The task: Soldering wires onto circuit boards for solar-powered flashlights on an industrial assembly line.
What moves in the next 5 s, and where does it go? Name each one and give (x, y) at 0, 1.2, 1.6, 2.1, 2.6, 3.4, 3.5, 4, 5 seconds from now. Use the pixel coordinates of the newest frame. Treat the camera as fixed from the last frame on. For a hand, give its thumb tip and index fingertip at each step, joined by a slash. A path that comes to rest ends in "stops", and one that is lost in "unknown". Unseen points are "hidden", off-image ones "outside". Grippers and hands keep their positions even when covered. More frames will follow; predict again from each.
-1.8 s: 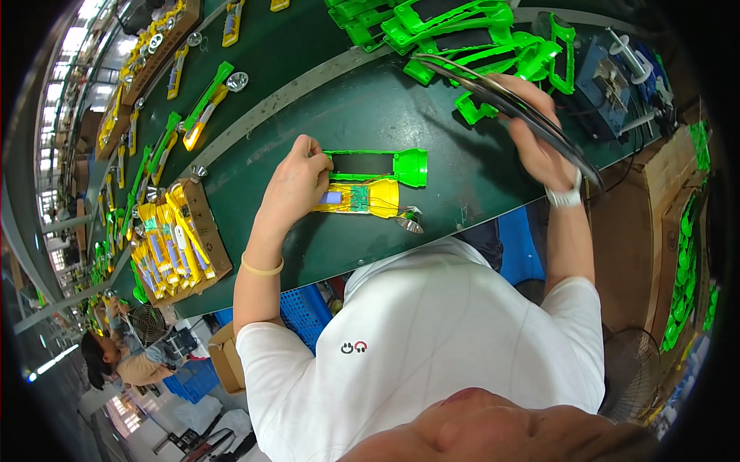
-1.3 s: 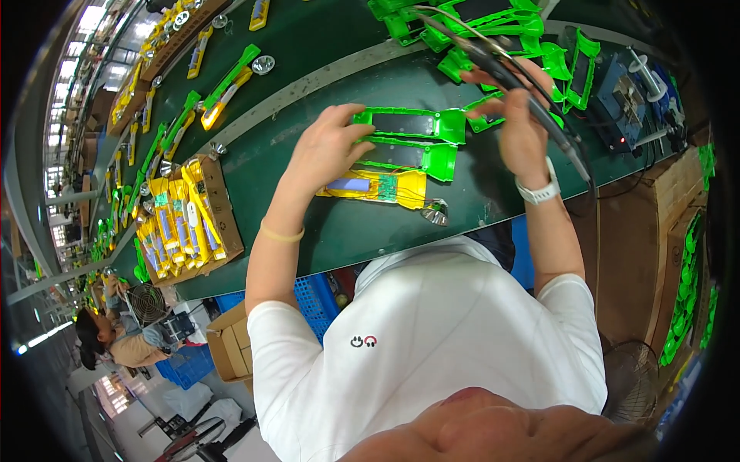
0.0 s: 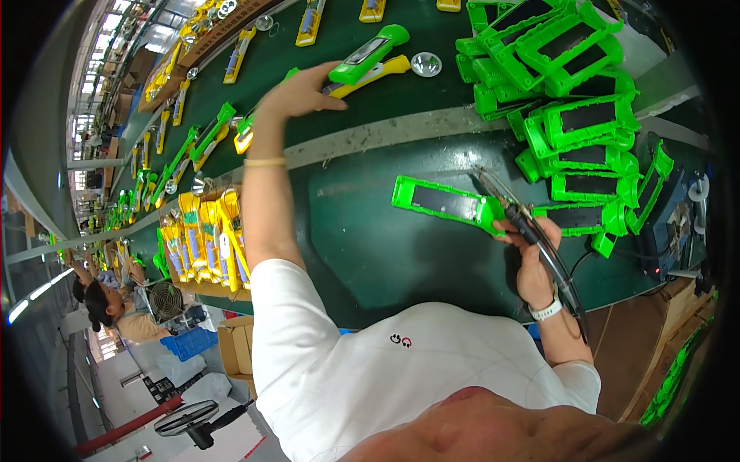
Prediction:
soldering iron: (532, 231) (547, 217) (562, 272) (538, 282) (539, 283) (543, 287) (542, 286) (534, 283) (579, 243)
green flashlight shell: (368, 54) (341, 111) stops
yellow flashlight body with circuit board: (368, 76) (367, 173) stops
left hand: (337, 96)/(342, 65) (386, 253)/(381, 215) (431, 273)/(440, 264) (442, 262)/(443, 258) (443, 263)/(444, 258) (441, 268)/(450, 264) (440, 268)/(449, 265) (437, 274)/(447, 271) (479, 262)/(481, 254)
right hand: (531, 252)/(527, 219) (552, 225)/(540, 196) (567, 276)/(574, 258) (523, 281)/(538, 270) (528, 282)/(543, 271) (535, 284)/(548, 275) (533, 282)/(547, 274) (519, 280)/(533, 271) (582, 246)/(583, 232)

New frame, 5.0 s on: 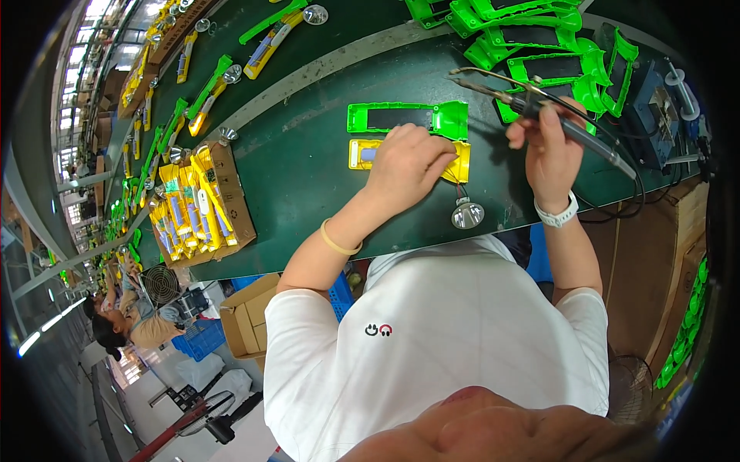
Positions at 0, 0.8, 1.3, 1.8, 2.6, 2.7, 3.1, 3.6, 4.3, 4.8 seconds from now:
soldering iron: (546, 114) (533, 116) (538, 119) (537, 120) (528, 116) (529, 114) (512, 110) (530, 125) (529, 143) (540, 141)
green flashlight shell: (407, 119) (407, 119) (407, 119) (407, 119) (407, 119) (407, 119) (415, 130) (417, 132) stops
left hand: (447, 160)/(446, 151) (436, 207)/(432, 167) (433, 208)/(447, 197) (460, 196)/(475, 185) (438, 170)/(440, 158) (436, 163)/(441, 153) (427, 136)/(427, 128) (429, 137)/(424, 134) stops
right hand: (548, 113)/(548, 105) (533, 112)/(531, 108) (537, 113)/(533, 110) (538, 115)/(533, 113) (528, 111)/(528, 106) (526, 109)/(527, 104) (509, 106)/(513, 97) (532, 119)/(531, 114) (521, 142)/(532, 130) (530, 140)/(542, 128)

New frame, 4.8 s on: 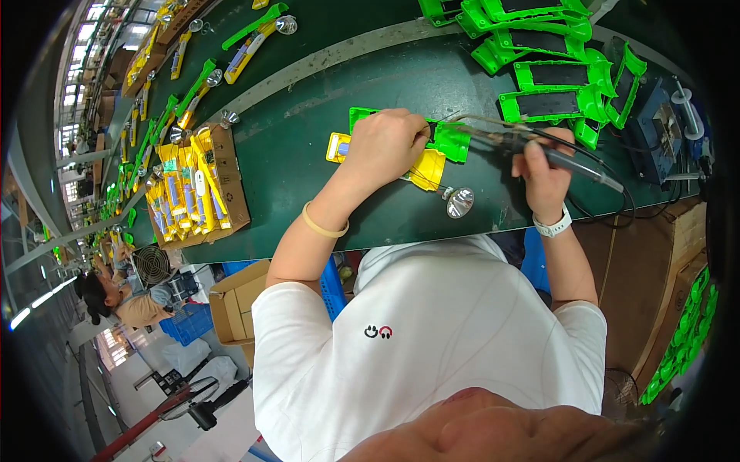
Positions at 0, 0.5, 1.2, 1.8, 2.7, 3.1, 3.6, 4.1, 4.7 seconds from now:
soldering iron: (534, 148) (511, 118) (524, 115) (462, 121) (457, 123) (483, 127) (488, 97) (563, 126) (527, 130)
green flashlight shell: (410, 132) (411, 135) (395, 121) (395, 121) (401, 122) (413, 128) (424, 132) (403, 136) (301, 17)
yellow flashlight body with circuit board: (387, 159) (391, 158) (387, 156) (387, 156) (387, 156) (387, 156) (387, 156) (387, 156) (324, 33)
green flashlight shell: (553, 105) (553, 105) (553, 105) (553, 105) (553, 105) (553, 105) (519, 89) (501, 88) (462, 69)
left hand: (422, 138)/(419, 135) (428, 140)/(425, 135) (416, 139)/(408, 113) (373, 127)/(375, 122) (375, 125)/(374, 119) (377, 123)/(375, 118) (369, 125)/(368, 121) (381, 114)/(385, 99) (314, 54)/(299, 35)
right hand: (524, 146)/(537, 135) (502, 115)/(507, 105) (520, 111)/(529, 106) (452, 123)/(466, 113) (441, 126)/(456, 117) (473, 124)/(486, 115) (483, 102)/(481, 76) (562, 143)/(572, 113) (528, 140)/(526, 118)

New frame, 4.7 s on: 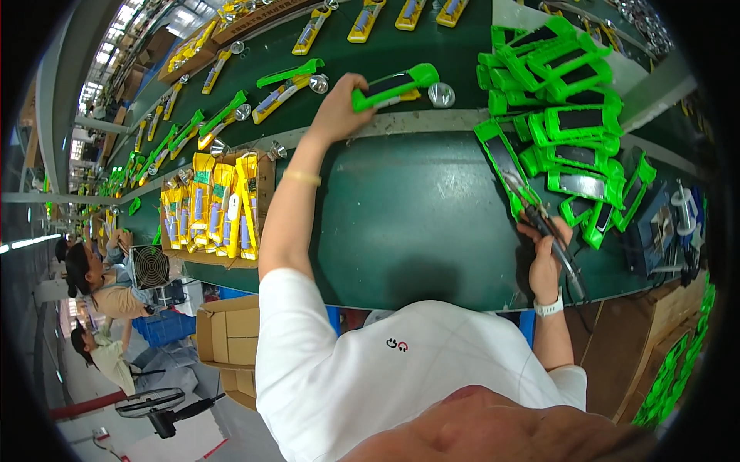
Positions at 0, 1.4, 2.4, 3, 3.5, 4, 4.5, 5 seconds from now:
soldering iron: (546, 229) (523, 244) (531, 221) (501, 150) (457, 152) (456, 151) (560, 215) (564, 244)
green flashlight shell: (393, 87) (382, 81) (427, 147) (426, 146) (417, 145) (420, 143) (430, 145) (436, 147)
yellow flashlight body with circuit board: (393, 99) (379, 91) (418, 176) stops
green flashlight shell: (506, 167) (447, 225) (413, 228) stops
left hand: (375, 114)/(366, 90) (365, 106)/(360, 70) (393, 154)/(387, 148) (393, 159)/(394, 155) (392, 163)/(394, 161) (392, 162)/(397, 158) (393, 160)/(395, 157) (391, 155)/(394, 154)
right hand: (546, 239)/(547, 218) (525, 250)/(521, 229) (541, 236)/(527, 208) (497, 150)/(496, 137) (447, 152)/(459, 149) (448, 153)/(460, 150) (555, 211)/(561, 204) (565, 242)/(566, 237)

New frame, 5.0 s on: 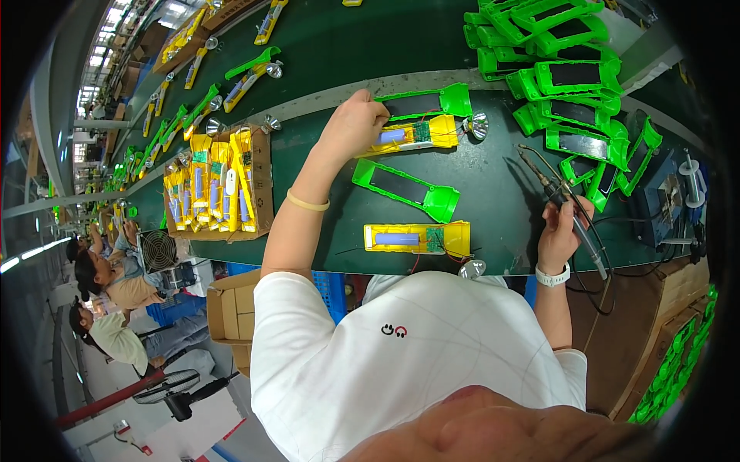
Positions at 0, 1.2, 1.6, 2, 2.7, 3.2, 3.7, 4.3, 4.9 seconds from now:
soldering iron: (565, 206) (568, 207) (567, 205) (567, 199) (535, 217) (514, 231) (505, 231) (532, 236) (522, 250)
green flashlight shell: (419, 104) (418, 51) (411, 29) (355, 55) stops
yellow flashlight body with circuit board: (407, 136) (420, 72) (406, 52) (354, 77) stops
yellow flashlight body with circuit board: (416, 238) (416, 238) (416, 238) (416, 238) (423, 204) stops
left hand: (381, 118)/(385, 117) (387, 88)/(402, 69) (376, 69)/(414, 51) (370, 260)/(373, 191) (425, 218)/(428, 214) (425, 218)/(424, 211) (423, 212)/(422, 208) (424, 212)/(426, 200) (419, 218)/(427, 212)
right hand: (567, 204)/(569, 199) (571, 203)/(570, 199) (569, 202)/(569, 197) (573, 196)/(571, 191) (537, 213)/(538, 206) (502, 224)/(515, 222) (492, 225)/(505, 222) (532, 231)/(535, 224) (518, 248)/(530, 242)

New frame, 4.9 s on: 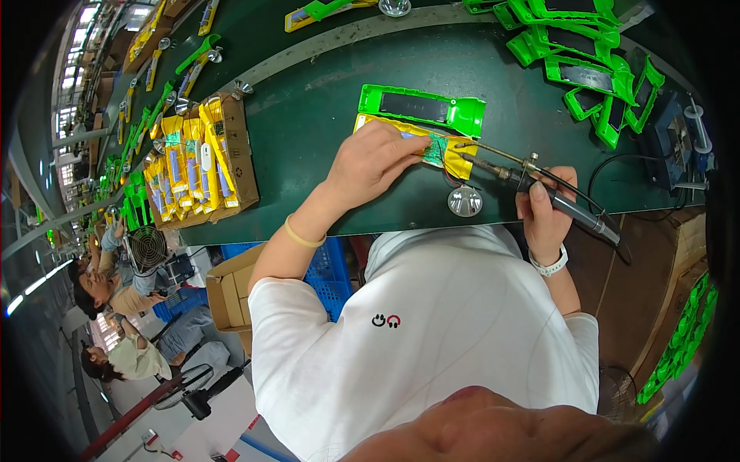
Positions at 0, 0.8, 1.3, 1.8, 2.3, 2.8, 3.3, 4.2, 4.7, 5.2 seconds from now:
soldering iron: (536, 189) (514, 191) (554, 193) (532, 192) (536, 188) (552, 176) (551, 129) (545, 131) (526, 127) (541, 107)
left hand: (414, 162)/(422, 154) (418, 160)/(424, 154) (416, 163)/(423, 155) (431, 166)/(435, 158) (436, 157)/(442, 150) (445, 148)/(453, 130) (435, 118)/(431, 112) (433, 121)/(433, 118) stops
right hand: (532, 187)/(544, 181) (497, 188)/(520, 182) (550, 193)/(557, 182) (531, 200)/(531, 177) (540, 198)/(539, 173) (560, 193)/(557, 165) (548, 124)/(559, 119) (533, 126)/(545, 120) (513, 122)/(529, 117) (530, 106)/(538, 94)

